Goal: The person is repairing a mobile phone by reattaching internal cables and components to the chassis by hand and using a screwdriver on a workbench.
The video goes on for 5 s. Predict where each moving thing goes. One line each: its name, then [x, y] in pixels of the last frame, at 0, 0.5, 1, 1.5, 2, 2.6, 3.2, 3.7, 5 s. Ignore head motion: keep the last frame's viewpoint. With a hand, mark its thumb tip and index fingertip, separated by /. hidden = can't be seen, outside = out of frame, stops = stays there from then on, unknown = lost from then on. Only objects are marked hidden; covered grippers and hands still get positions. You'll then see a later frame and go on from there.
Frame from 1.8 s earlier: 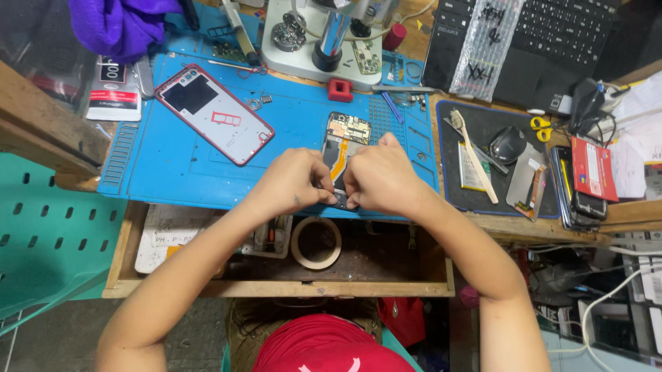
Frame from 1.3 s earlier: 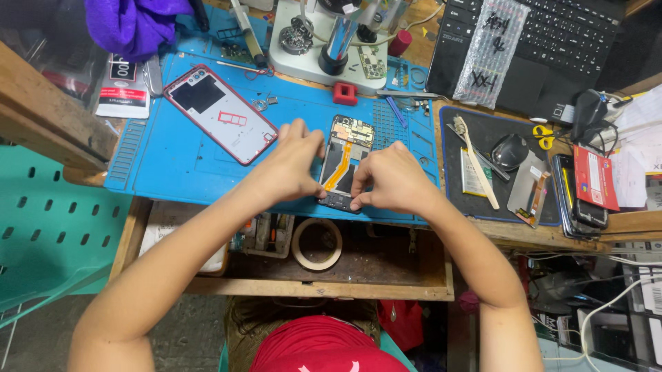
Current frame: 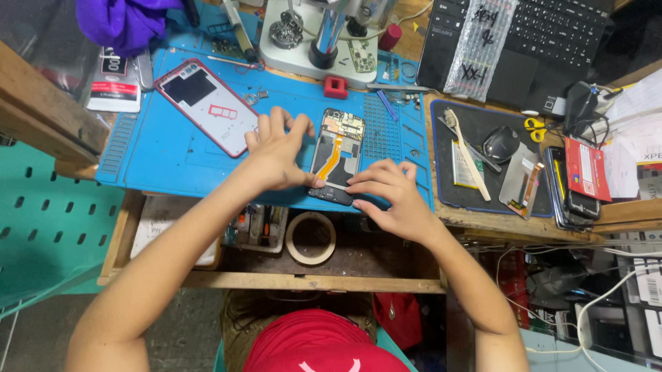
left hand: [321, 190]/[309, 136] [304, 184]/[324, 166] [323, 214]/[327, 187] [328, 208]/[333, 190] [328, 205]/[332, 193] [319, 203]/[338, 190] [330, 206]/[346, 194] [330, 206]/[347, 194] [343, 207]/[349, 192]
right hand: [356, 208]/[352, 194] [358, 205]/[352, 195] [362, 205]/[356, 193] [359, 211]/[351, 193] [361, 210]/[352, 197] [365, 205]/[354, 192] [372, 200]/[359, 184] stops

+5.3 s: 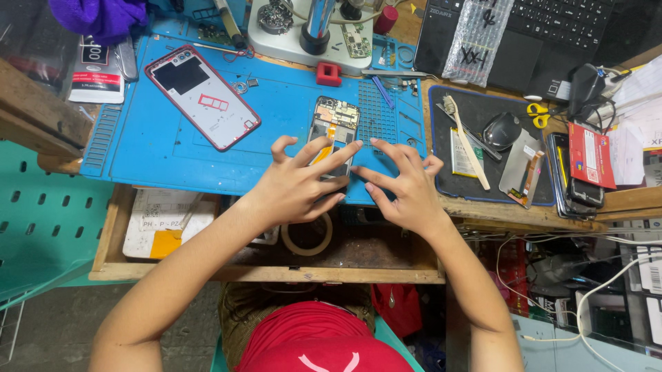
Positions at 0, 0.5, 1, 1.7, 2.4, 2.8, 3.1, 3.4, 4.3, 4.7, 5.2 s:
left hand: [338, 197]/[343, 181] [344, 192]/[339, 179] [342, 188]/[341, 180] [345, 183]/[348, 171] [343, 176]/[343, 168] [344, 168]/[343, 162] [345, 161]/[345, 151] [347, 152]/[346, 140] [341, 138]/[349, 130] [337, 138]/[349, 130] [335, 140]/[367, 130]
right hand: [367, 186]/[355, 171] [368, 187]/[355, 171] [369, 184]/[356, 168] [367, 183]/[357, 169] [372, 174]/[360, 157] [376, 169]/[362, 150] [377, 166]/[364, 148] [378, 166]/[365, 147] [370, 176]/[354, 156] [363, 205]/[348, 176] [344, 206]/[343, 177]

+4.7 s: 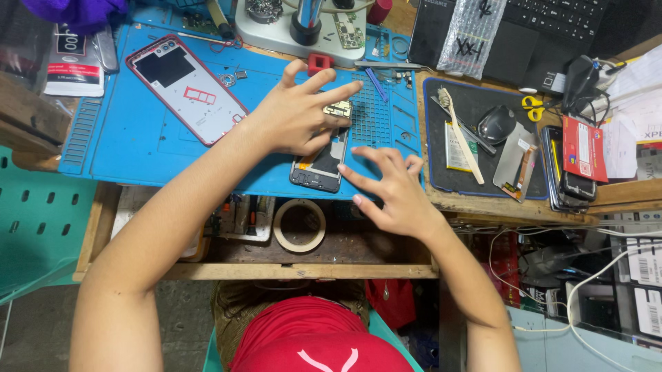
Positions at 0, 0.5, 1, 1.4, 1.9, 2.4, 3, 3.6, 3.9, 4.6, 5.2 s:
open phone chassis: [322, 145] [321, 147] [336, 143] [344, 143] [332, 152] stops
red-edged phone back cover: [188, 90] [188, 90] [188, 90] [188, 90] [188, 90] [188, 90] [182, 113] [194, 91] [193, 84] [200, 82] [180, 68]
left hand: [329, 132]/[341, 124] [327, 134]/[359, 124] [285, 168]/[346, 129] [305, 161]/[368, 93] [292, 170]/[349, 98] [172, 63]/[199, 44] [154, 63]/[165, 70] [153, 58]/[164, 58] [152, 46]/[164, 53] [197, 139]/[195, 33] [193, 104]/outside
right hand: [356, 201]/[340, 171] [337, 202]/[335, 173] [373, 181]/[366, 164] [357, 184]/[371, 123] [362, 182]/[344, 122] [357, 81]/[355, 57] [366, 58]/[364, 52] [476, 37]/[477, 29] [501, 63]/[505, 55] [510, 142]/[514, 133] [505, 159]/[507, 154]

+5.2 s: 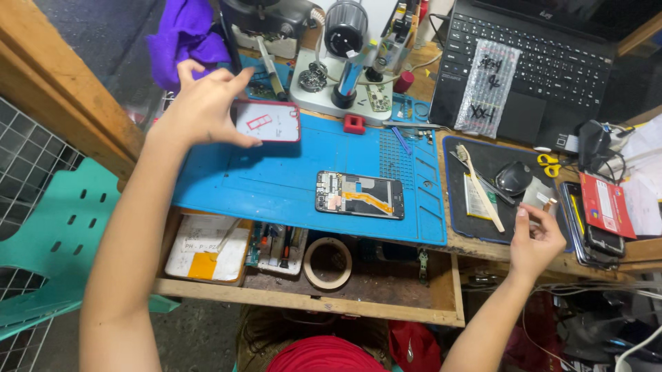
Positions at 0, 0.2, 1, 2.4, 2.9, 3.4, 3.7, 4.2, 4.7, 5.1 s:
red-edged phone back cover: [253, 121] [249, 95] [250, 124] [258, 144] [263, 135] stops
left hand: [254, 148]/[249, 72] [249, 126]/[243, 39] [250, 154]/[248, 83] [252, 171]/[257, 96] [265, 136]/[266, 100] [270, 139]/[272, 133] [267, 136]/[264, 130] [276, 93]/[278, 83] [286, 71]/[286, 63] [277, 81]/[277, 72]
right hand: [523, 210]/[525, 205] [520, 209]/[522, 204] [509, 209]/[512, 205] [510, 209]/[512, 205] [510, 210]/[512, 206] [543, 197]/[578, 188] [465, 171]/[516, 139] [418, 126]/[416, 80] [466, 129]/[470, 97] [495, 177]/[504, 170]

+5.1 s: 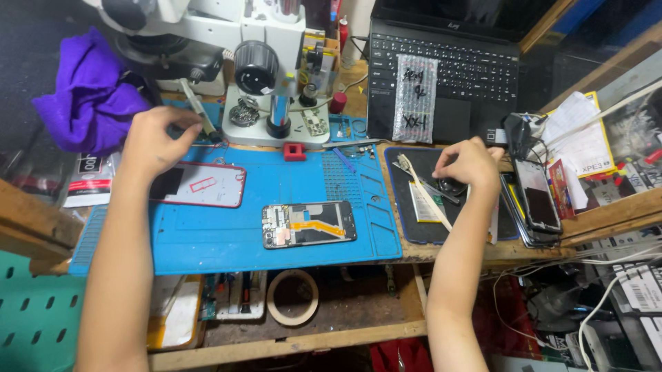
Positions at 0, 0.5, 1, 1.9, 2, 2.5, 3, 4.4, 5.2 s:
red SIM tray: [202, 185] [202, 185] [202, 185] [203, 183] [203, 183] [204, 182] [202, 175] [269, 185] [268, 184]
left hand: [198, 128]/[198, 118] [200, 133]/[201, 127] [198, 143]/[204, 135] [211, 184]/[213, 175] [210, 187]/[213, 179] [206, 191]/[214, 182] [207, 176]/[206, 168] [263, 185]/[267, 176] [215, 187]/[216, 182]
right hand: [436, 179]/[442, 171] [446, 126]/[452, 113] [376, 143]/[391, 98] [341, 166]/[339, 158] [342, 165]/[340, 158] [344, 166]/[342, 158] stops

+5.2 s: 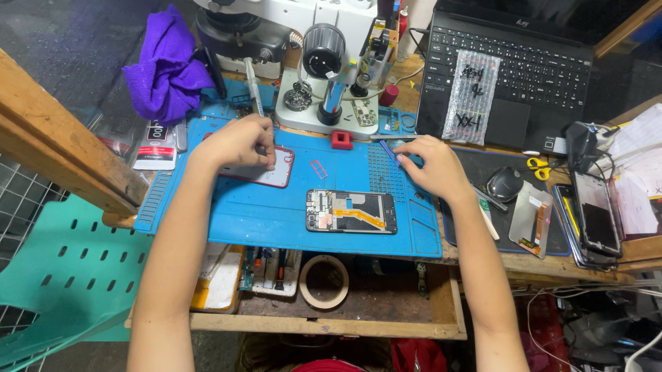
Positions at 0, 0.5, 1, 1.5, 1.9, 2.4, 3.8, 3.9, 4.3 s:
right hand: [400, 159]/[398, 152] [399, 160]/[397, 152] [398, 161]/[395, 153] [397, 163]/[395, 155] [381, 178]/[371, 170] [354, 220]/[333, 215] [340, 213]/[336, 207] [339, 202]/[337, 195] [330, 211]/[331, 199]

